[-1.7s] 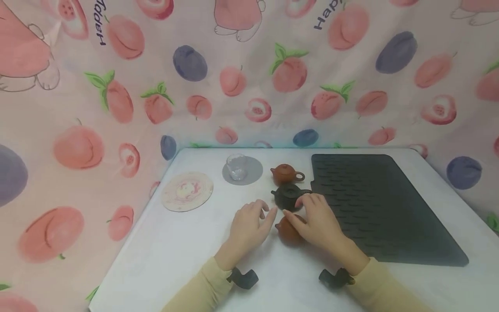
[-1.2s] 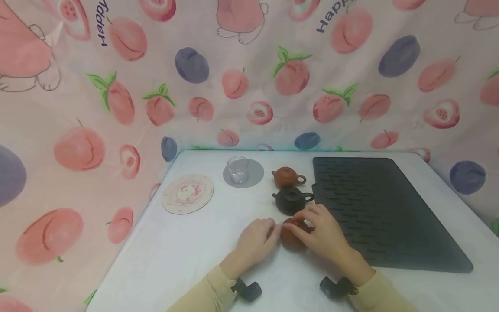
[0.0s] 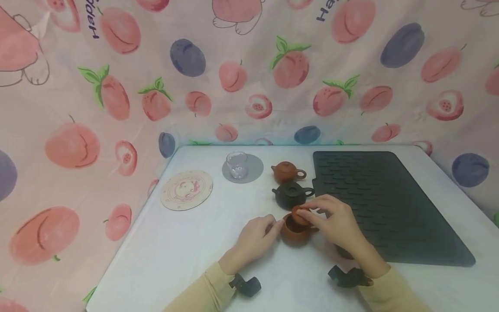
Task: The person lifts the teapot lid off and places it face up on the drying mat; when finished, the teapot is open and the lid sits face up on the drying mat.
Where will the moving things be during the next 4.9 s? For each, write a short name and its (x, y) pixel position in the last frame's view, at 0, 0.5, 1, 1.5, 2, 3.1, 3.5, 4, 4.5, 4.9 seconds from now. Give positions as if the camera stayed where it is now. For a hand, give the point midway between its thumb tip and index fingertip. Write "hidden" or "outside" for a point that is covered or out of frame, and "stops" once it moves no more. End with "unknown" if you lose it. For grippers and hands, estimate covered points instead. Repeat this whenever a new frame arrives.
brown clay teapot lid: (301, 215) (304, 213) (310, 208) (316, 206) (318, 201) (339, 200) (346, 200) (352, 202) (364, 198) (371, 196)
right hand: (302, 211) (305, 206) (310, 202) (316, 201) (318, 194) (330, 198) (333, 198) (342, 200) (353, 197) (359, 195)

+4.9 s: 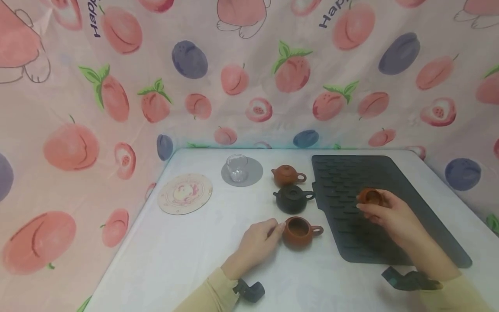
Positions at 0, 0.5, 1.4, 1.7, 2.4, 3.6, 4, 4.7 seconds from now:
brown clay teapot lid: (372, 198) (375, 196) (385, 197) (388, 193) (397, 195) (412, 200) stops
right hand: (360, 197) (367, 195) (381, 194) (386, 189) (396, 193) (414, 199) stops

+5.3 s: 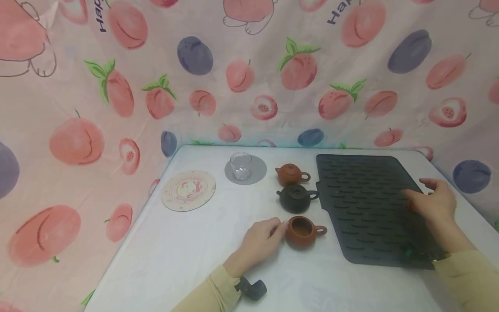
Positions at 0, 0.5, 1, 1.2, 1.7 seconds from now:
left hand: (284, 229) (283, 228) (284, 224) (280, 219) (277, 190)
right hand: (415, 184) (380, 166) (325, 169) (312, 176) (298, 183)

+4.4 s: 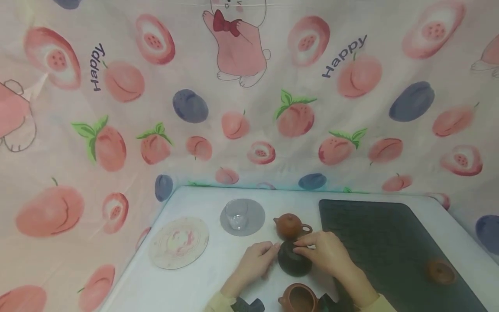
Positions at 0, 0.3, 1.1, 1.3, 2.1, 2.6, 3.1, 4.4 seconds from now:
black teapot lid: (295, 252) (295, 253) (298, 247) (300, 244) (303, 243) (305, 240) stops
right hand: (294, 247) (295, 247) (300, 243) (301, 240) (304, 237) (307, 234) stops

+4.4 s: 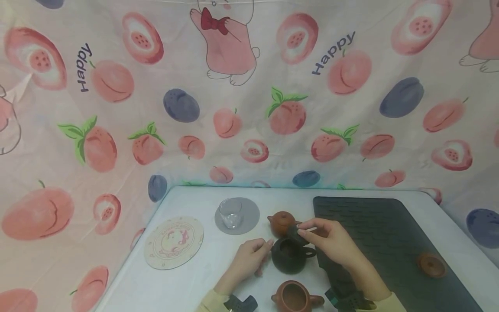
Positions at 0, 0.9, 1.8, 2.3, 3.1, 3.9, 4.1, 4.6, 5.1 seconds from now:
black teapot lid: (299, 235) (301, 234) (304, 234) (305, 232) (310, 225) (311, 224) stops
right hand: (299, 230) (302, 228) (304, 228) (306, 226) (311, 222) (313, 219) (314, 219) (314, 215) (315, 214)

